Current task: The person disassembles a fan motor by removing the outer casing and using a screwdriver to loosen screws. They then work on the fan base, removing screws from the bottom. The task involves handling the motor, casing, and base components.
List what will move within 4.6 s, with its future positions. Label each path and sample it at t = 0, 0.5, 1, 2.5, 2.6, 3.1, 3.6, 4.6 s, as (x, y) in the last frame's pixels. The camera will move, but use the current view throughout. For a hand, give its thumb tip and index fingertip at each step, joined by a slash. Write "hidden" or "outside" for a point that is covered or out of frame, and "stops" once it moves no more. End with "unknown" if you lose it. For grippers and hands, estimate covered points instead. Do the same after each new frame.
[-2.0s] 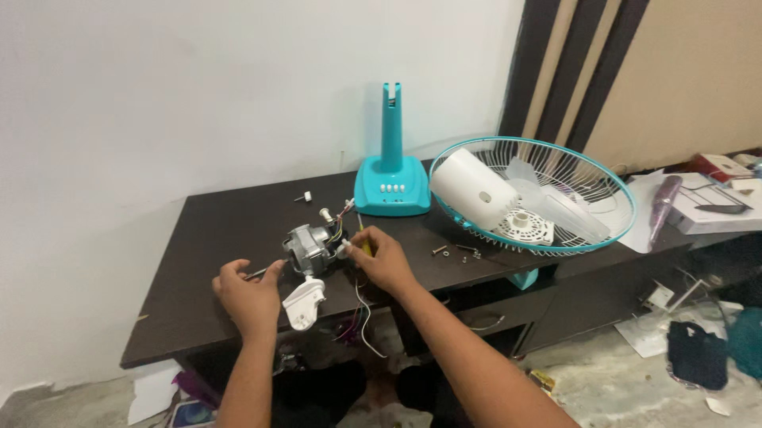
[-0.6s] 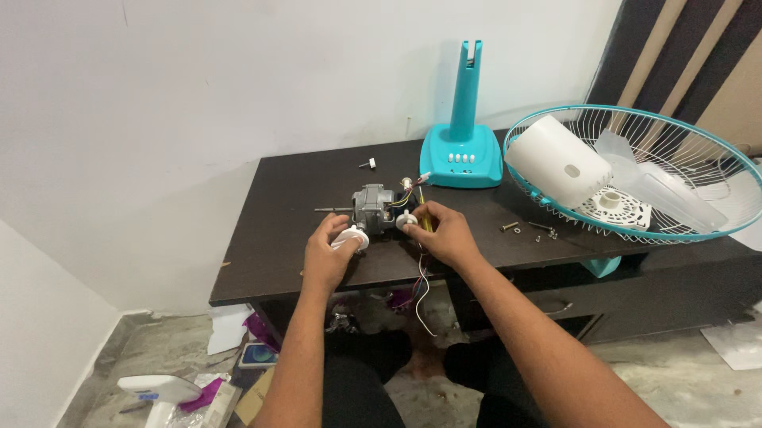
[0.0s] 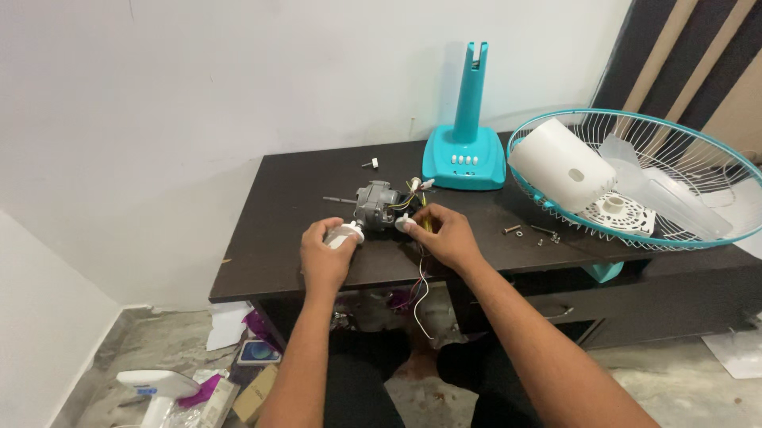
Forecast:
yellow-handled screwdriver: (426, 214) (443, 201) (427, 203) stops
white oscillation knob shaft with black cover: (414, 187) (417, 195) (405, 212) (384, 221) (384, 223) (383, 221) (383, 219) (367, 216)
left hand: (354, 237)/(339, 223) (342, 235)/(335, 236) (358, 222)/(336, 215) (348, 235)/(343, 223) (348, 237)/(342, 224) (347, 237)/(344, 226) (349, 233)/(343, 223) (364, 227)/(341, 213)
right hand: (406, 226)/(417, 225) (423, 215)/(428, 204) (415, 216)/(419, 224) (415, 224)/(418, 218) stops

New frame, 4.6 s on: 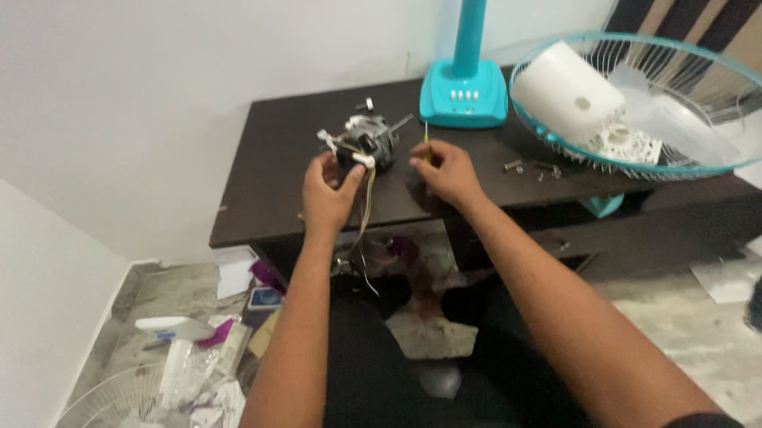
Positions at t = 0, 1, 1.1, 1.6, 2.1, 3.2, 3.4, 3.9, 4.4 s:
grey fan motor with wires and white bracket: (369, 143) (365, 146) (366, 146) (374, 145) (373, 147) (372, 148) (373, 144) (379, 142) (366, 125)
yellow-handled screwdriver: (426, 144) (432, 152) (433, 154) (430, 145) (410, 165) (428, 123) (411, 133) (422, 138) (407, 100)
white oscillation knob shaft with black cover: (363, 159) (366, 162) (367, 165) (386, 165) (389, 167) (401, 157) (397, 152) (407, 148) (394, 119)
left hand: (361, 171)/(335, 157) (354, 160)/(322, 146) (359, 157)/(330, 146) (356, 163)/(346, 158) (370, 177)/(360, 154) (330, 158)/(347, 149) (358, 160)/(347, 138) (391, 133)/(382, 127) (363, 96)/(366, 103)
right hand: (414, 163)/(416, 156) (416, 161)/(427, 152) (420, 155)/(426, 156) (425, 157)/(419, 158) (403, 185)/(410, 187) (423, 136)/(440, 99) (409, 141)/(417, 128) (420, 136)/(423, 130) (406, 91)/(410, 96)

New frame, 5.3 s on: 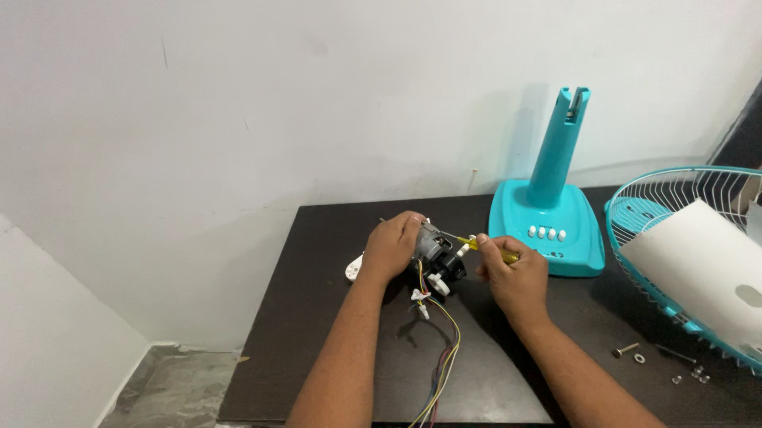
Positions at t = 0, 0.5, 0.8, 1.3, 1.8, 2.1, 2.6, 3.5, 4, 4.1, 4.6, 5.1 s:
yellow-handled screwdriver: (479, 244) (478, 250) (476, 246) (475, 246) (475, 249) (469, 251) (467, 249) (472, 248) (473, 253) (473, 253) (477, 250) (513, 225)
left hand: (417, 217)/(423, 220) (414, 226)/(423, 222) (440, 253)/(421, 226) (446, 256)/(419, 224) (447, 259)/(424, 227) (450, 257)/(421, 223) (457, 274)/(421, 227) (457, 282)/(425, 229) (455, 282)/(428, 238) (455, 283)/(428, 237) (458, 280)/(429, 237) (455, 265)/(422, 226)
right hand: (480, 239)/(478, 252) (480, 241)/(477, 256) (483, 238)/(477, 258) (483, 238)/(476, 261) (481, 244)/(476, 259) (479, 245)/(461, 247) (478, 253)/(470, 258) (479, 258)/(473, 239) (483, 245)/(486, 244) (484, 246)/(485, 257) (479, 252)/(485, 251) (502, 245)/(487, 233)

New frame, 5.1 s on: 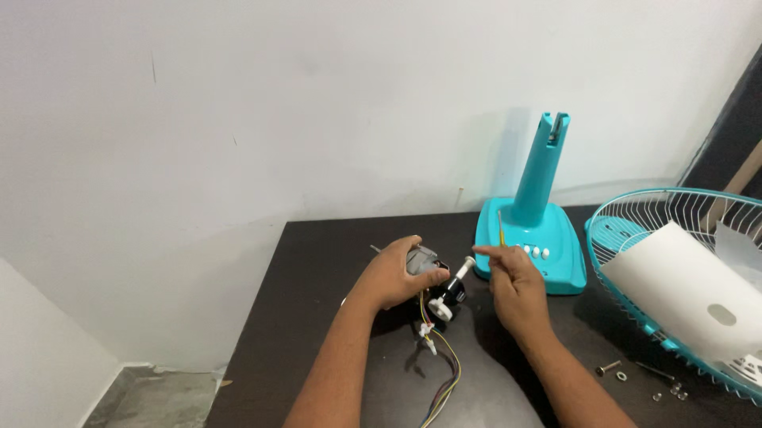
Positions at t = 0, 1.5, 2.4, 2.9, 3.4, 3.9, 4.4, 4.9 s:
yellow-handled screwdriver: (502, 240) (450, 273) (475, 267) (514, 266) (614, 312) (611, 311) (528, 336) (625, 373)
white oscillation knob shaft with black cover: (462, 272) (438, 288) (445, 285) (476, 271) (577, 319) (568, 307) (574, 324) (574, 324)
small white plastic gear: hidden hidden hidden (530, 361) (530, 361) (530, 361) (515, 378) (577, 379)
left hand: (447, 279)/(414, 240) (432, 261)/(429, 235) (430, 260)/(435, 243) (428, 262)/(434, 243) (435, 257)/(437, 238) stops
right hand: (492, 260)/(478, 247) (440, 293)/(446, 289) (458, 285)/(463, 285) (492, 270)/(496, 273) (575, 322)/(585, 330) (566, 325)/(578, 334) (506, 375)/(507, 356) (569, 384)/(578, 371)

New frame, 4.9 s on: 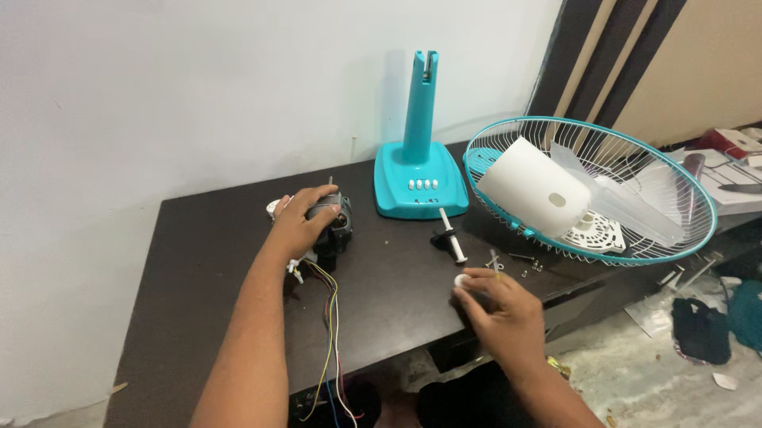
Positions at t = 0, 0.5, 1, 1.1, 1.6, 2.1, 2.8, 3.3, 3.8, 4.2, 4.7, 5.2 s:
grey fan motor with wires and white bracket: (327, 218) (329, 218) (327, 220) (327, 219) (327, 219) (326, 224) (327, 217) (330, 214) (323, 213) (328, 215) (309, 209) (306, 210)
yellow-handled screwdriver: (497, 271) (530, 244) (496, 226) (477, 220) (470, 204) (372, 211) (367, 224) (374, 217) (377, 220) (383, 224) (365, 227) (362, 231)
small white plastic gear: (461, 281) (498, 254) (481, 251) stops
left hand: (335, 209)/(334, 191) (336, 210)/(336, 193) (335, 212)/(334, 194) (336, 211)/(334, 193) (336, 211)/(335, 193) (319, 202)/(316, 199) (346, 266)/(317, 193) (333, 241)/(322, 191) (327, 238)/(312, 194) (331, 235)/(311, 194) (345, 223)/(290, 192) (332, 220)/(289, 195)
right hand: (459, 292)/(464, 279) (495, 259)/(500, 250) (467, 243)/(472, 229) (451, 244)/(455, 223) (444, 225)/(444, 214) (355, 217)/(378, 167) (349, 226)/(359, 198) (362, 216)/(367, 210) (348, 233)/(375, 201) (358, 223)/(378, 225) (343, 241)/(353, 215) (346, 244)/(350, 210)

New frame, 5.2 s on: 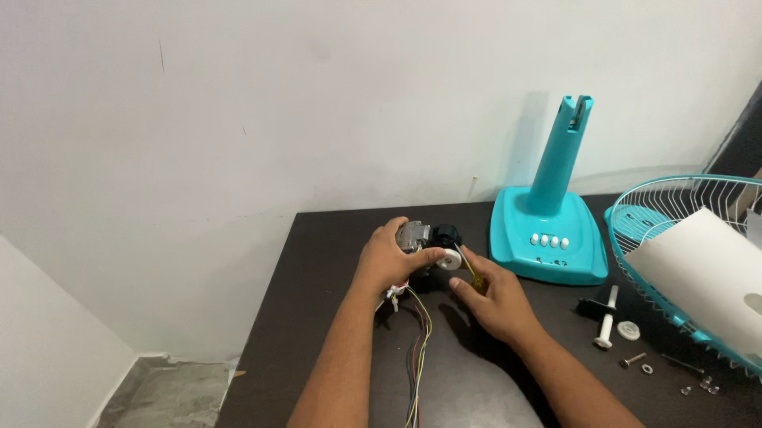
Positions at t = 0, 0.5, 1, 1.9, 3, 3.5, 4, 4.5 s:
grey fan motor with wires and white bracket: (417, 241) (415, 246) (417, 243) (419, 249) (418, 256) (417, 258) (417, 262) (410, 267)
yellow-handled screwdriver: (473, 273) (475, 270) (473, 269) (492, 248) (472, 269) (471, 272) (475, 265) (467, 267)
left hand: (443, 258)/(401, 222) (421, 276)/(404, 215) (417, 238)/(405, 218) (395, 216)/(385, 224) (411, 230)/(395, 217) (414, 230)/(400, 217) (400, 222)/(395, 231) (358, 213)/(381, 238)
right hand: (454, 285)/(462, 248) (462, 274)/(461, 247) (461, 273)/(467, 244) (502, 256)/(494, 250) (470, 270)/(477, 270) (470, 272)/(477, 271) (472, 264)/(477, 263) (457, 282)/(467, 277)

